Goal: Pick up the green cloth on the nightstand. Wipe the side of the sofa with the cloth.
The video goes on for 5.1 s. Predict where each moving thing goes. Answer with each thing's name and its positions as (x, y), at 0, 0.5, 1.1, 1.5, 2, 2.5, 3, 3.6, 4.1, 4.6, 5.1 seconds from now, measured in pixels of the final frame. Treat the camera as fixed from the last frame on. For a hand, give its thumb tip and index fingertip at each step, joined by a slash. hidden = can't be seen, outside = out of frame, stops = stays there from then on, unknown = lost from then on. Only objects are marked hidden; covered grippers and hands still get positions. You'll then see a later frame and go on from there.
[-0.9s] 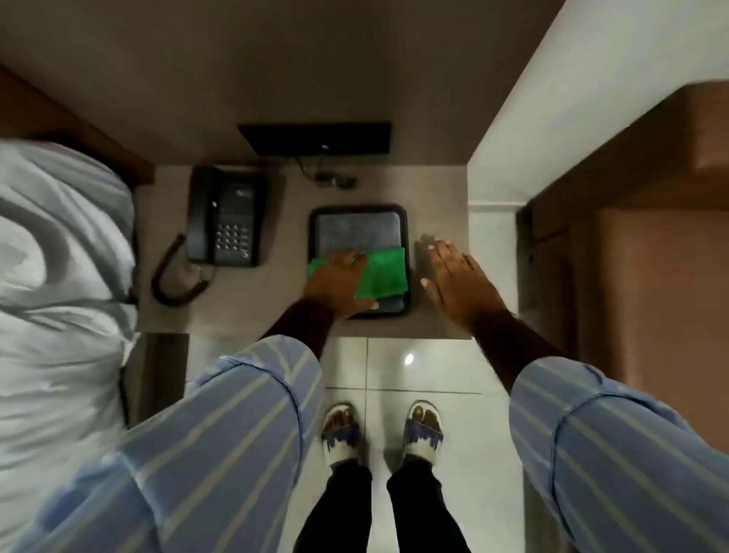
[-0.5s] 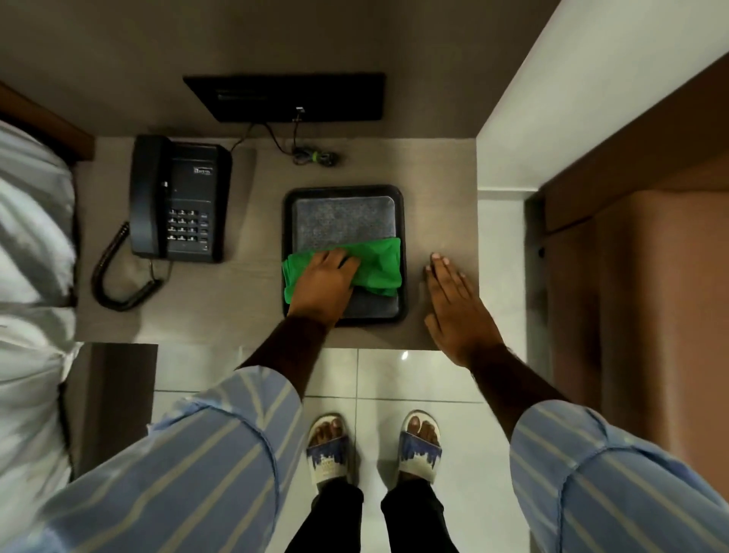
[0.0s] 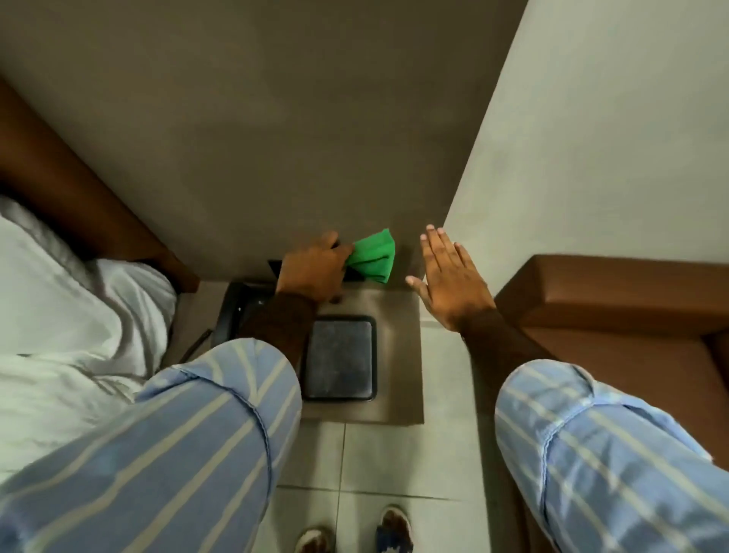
green cloth: (364, 257) (440, 283) outside outside outside outside outside outside outside outside outside
left hand: (344, 264)/(348, 247) (379, 322)/(394, 255) outside outside outside outside outside outside outside outside outside
right hand: (409, 275)/(427, 236) (563, 399)/(609, 274) outside outside outside stops

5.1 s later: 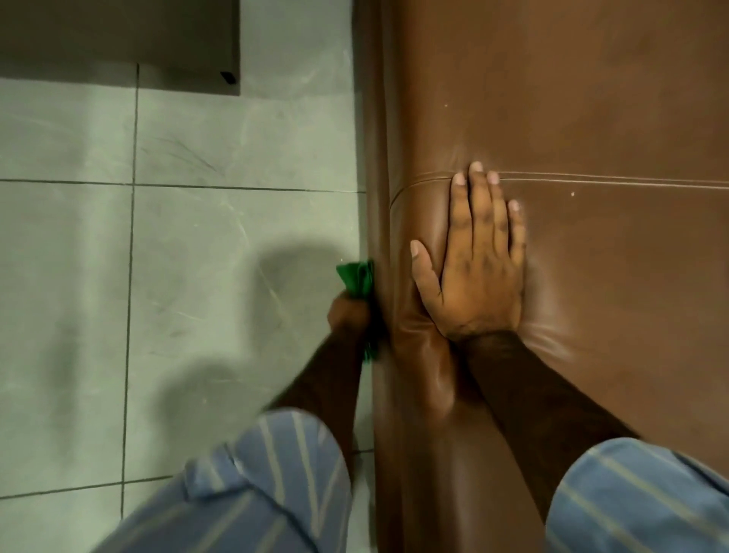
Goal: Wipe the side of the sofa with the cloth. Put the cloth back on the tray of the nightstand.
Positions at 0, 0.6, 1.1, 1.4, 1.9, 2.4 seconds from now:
green cloth: (360, 287) (358, 251) (367, 288) (334, 331) outside outside
left hand: (371, 297)/(373, 303) (369, 259)/(360, 266) (373, 312)/(376, 303) (326, 357)/(329, 344) outside outside

